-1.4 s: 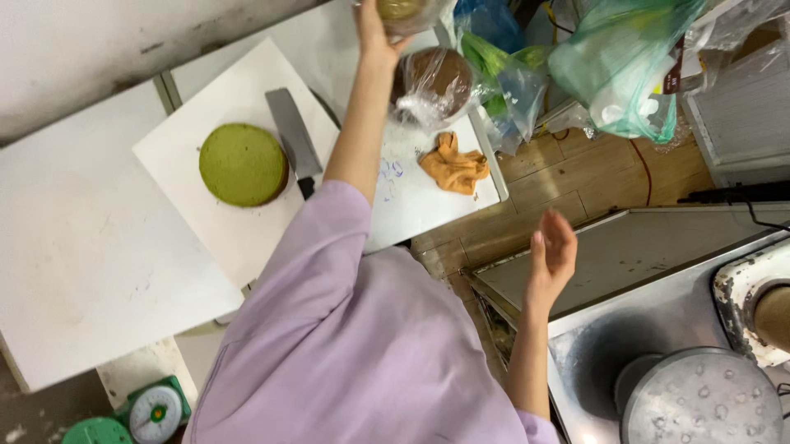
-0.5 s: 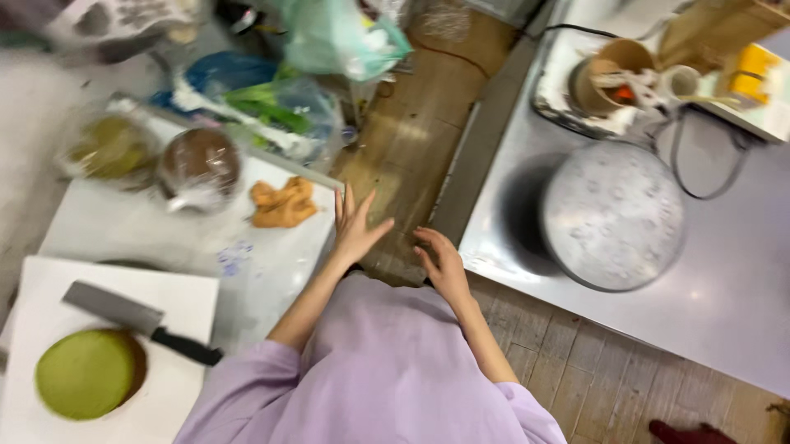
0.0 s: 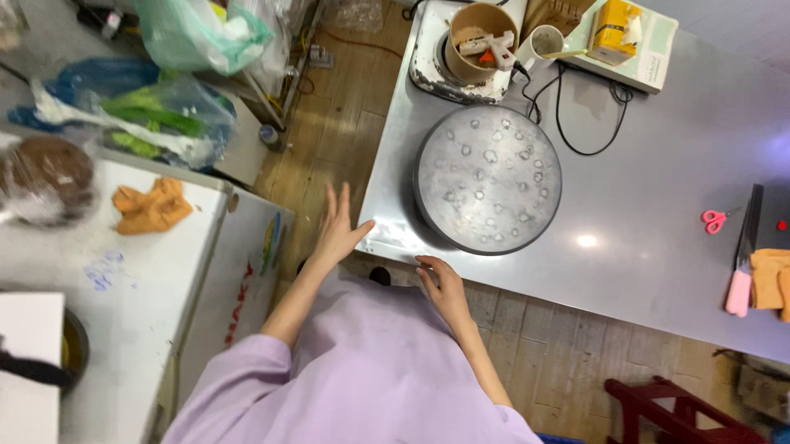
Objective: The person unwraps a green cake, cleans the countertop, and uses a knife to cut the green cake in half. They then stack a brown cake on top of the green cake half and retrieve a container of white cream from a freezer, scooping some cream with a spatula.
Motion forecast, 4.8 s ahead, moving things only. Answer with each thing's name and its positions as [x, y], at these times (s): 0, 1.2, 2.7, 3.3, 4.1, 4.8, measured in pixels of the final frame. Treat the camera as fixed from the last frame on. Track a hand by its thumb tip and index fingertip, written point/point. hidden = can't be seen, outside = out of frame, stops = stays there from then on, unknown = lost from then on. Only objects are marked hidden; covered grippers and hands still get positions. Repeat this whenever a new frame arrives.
orange cloth: [768, 276] hidden outside [700, 249] [617, 242] [721, 350]
left hand: [372, 224]/[342, 184] [366, 220]/[353, 178] [617, 235]/[609, 223] [571, 252]/[567, 222] [472, 215]/[497, 218] [656, 316]/[644, 261]
right hand: [418, 270]/[418, 258] [423, 273]/[423, 262] [712, 277]/[723, 271] [587, 247]/[591, 225] [517, 237]/[527, 213] [672, 320]/[615, 285]

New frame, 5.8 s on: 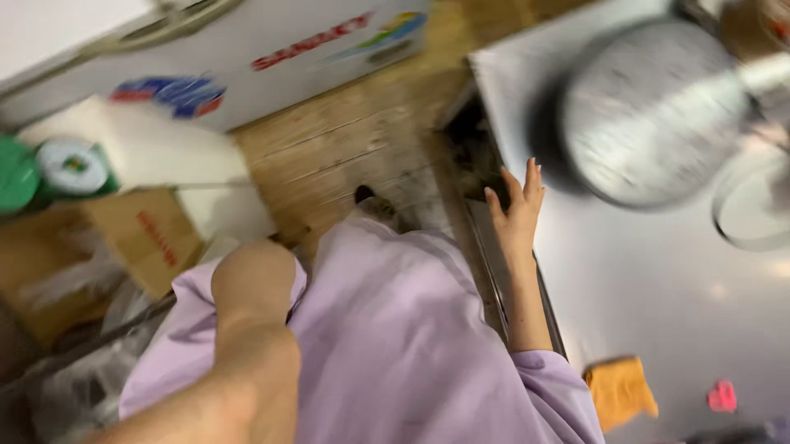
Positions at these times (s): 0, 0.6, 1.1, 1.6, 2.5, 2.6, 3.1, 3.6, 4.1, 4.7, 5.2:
left hand: [330, 380]/[326, 325] outside outside outside outside outside outside outside outside outside outside
right hand: [488, 192]/[503, 170] [279, 121]/[279, 97] outside outside outside outside outside outside outside outside outside

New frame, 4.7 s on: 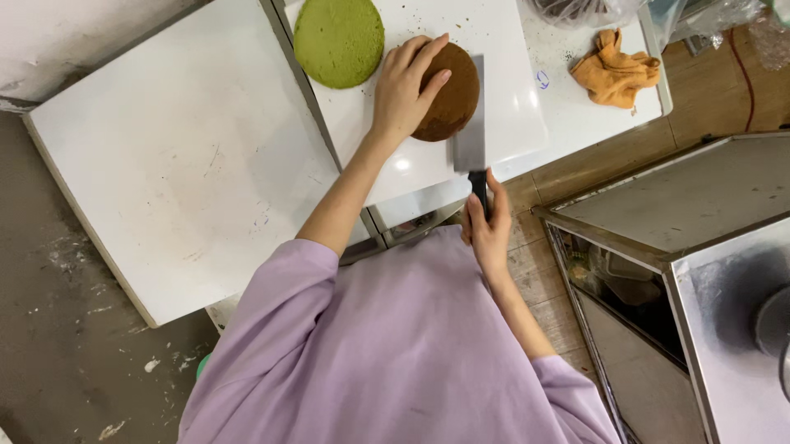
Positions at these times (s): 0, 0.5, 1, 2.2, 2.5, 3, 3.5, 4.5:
black-handled knife: [473, 136] [451, 94] [455, 131] [455, 91] [455, 127] [427, 123] [431, 129] [436, 118]
round brown cake: [437, 91] [410, 72] [415, 62] [414, 81] [411, 85] [411, 70] [404, 88] [427, 59]
large white square board: [422, 80] [398, 69] [397, 64] [446, 77] [439, 73] [434, 64] [407, 78] [414, 62]
left hand: [448, 72]/[444, 38] [438, 134]/[438, 55] [454, 100]/[435, 30] [403, 50]/[401, 28] [397, 54]/[399, 33] [389, 53]/[385, 27] [418, 90]/[407, 44] [409, 73]/[395, 49]
right hand: [471, 200]/[486, 170] [465, 139]/[470, 109] [458, 192]/[474, 163] [466, 141]/[475, 110] [473, 188]/[485, 157] [434, 163]/[451, 138] [444, 144]/[450, 117] [443, 142]/[457, 122]

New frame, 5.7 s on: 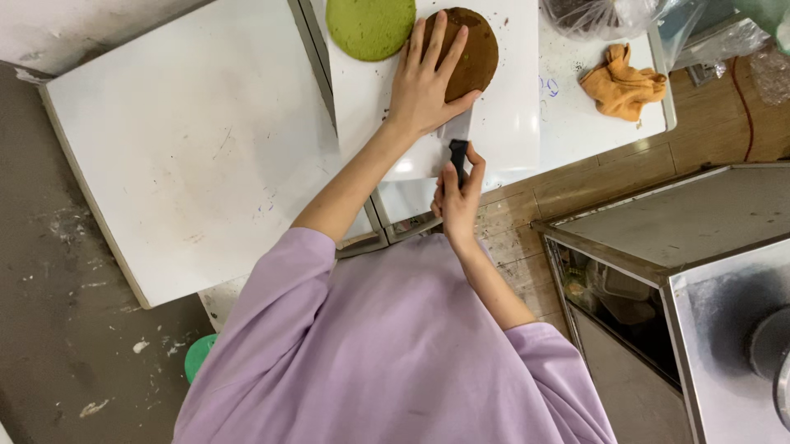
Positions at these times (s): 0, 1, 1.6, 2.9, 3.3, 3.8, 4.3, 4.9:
black-handled knife: [458, 131] [549, 124] [557, 117] [540, 149] [511, 196] [508, 164] stops
round green cake layer: [370, 20] [370, 20] [382, 34] [428, 18] stops
round brown cake: [453, 54] [432, 60] stops
large white square board: [437, 72] [453, 53] [453, 53] [453, 53] [436, 75] [437, 49] stops
left hand: [478, 92]/[464, 29] outside [409, 24]/outside [412, 8]/outside [350, 113]/[348, 105] [368, 112]/[353, 101] [499, 171]/[493, 129] [763, 239]/[788, 232]
right hand: [448, 166]/[462, 146] [526, 193]/[545, 171] [532, 186]/[552, 167] [506, 207]/[531, 189] [501, 197]/[519, 180] [507, 200]/[516, 181] [581, 275]/[584, 272] [675, 283]/[664, 277]

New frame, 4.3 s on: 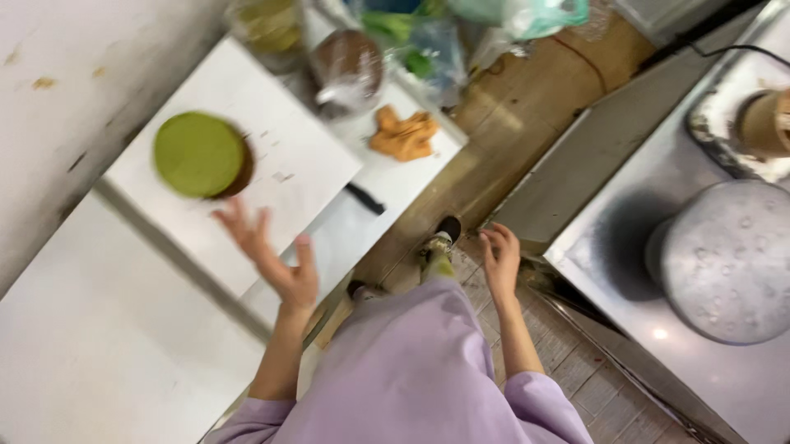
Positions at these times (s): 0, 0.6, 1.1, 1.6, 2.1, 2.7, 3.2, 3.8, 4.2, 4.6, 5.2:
small white square cake board: hidden hidden hidden hidden outside outside outside [697, 25] [650, 162] [777, 248] [777, 248]
left hand: [305, 234]/[267, 212] [585, 121]/[598, 103] [547, 26]/[533, 8] [518, 14]/outside [503, 11]/outside [504, 24]/[486, 13] [517, 12]/[502, 18] outside/[635, 5] [685, 32]/[650, 91] [705, 123]/[692, 135] [639, 401]/[611, 415]
right hand: [480, 239]/[482, 234] [555, 195]/[548, 194] [590, 85]/[586, 85] [585, 28]/[575, 36] outside outside/[486, 7] outside [709, 94]/[728, 92] [621, 238]/[624, 237] [635, 262]/[632, 282] [621, 412]/outside

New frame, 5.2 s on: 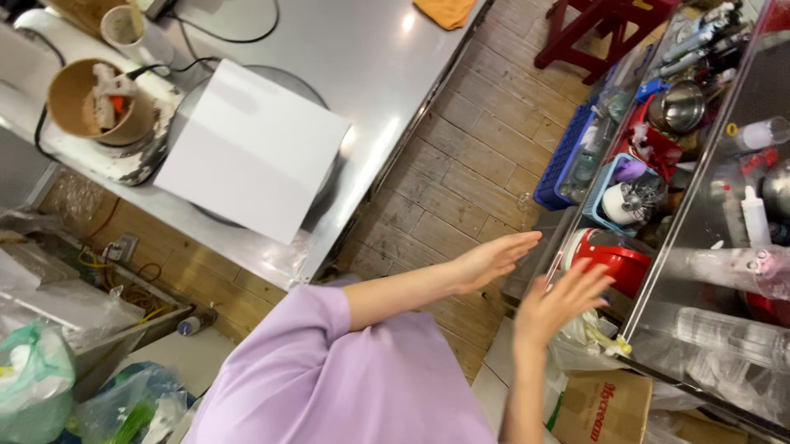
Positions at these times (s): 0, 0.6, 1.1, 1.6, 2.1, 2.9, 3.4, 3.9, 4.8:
orange cloth: [444, 10] [444, 10] [469, 21] outside outside hidden hidden hidden hidden
left hand: [517, 237]/[538, 241] [560, 184]/[587, 151] [505, 6]/outside [502, 74]/[495, 36] [464, 168]/[436, 166] outside outside outside outside
right hand: [527, 274]/[565, 253] [706, 157]/[661, 133] [619, 98]/[624, 74] [543, 3]/outside [460, 65]/[447, 34] [441, 360]/[425, 366] outside outside outside

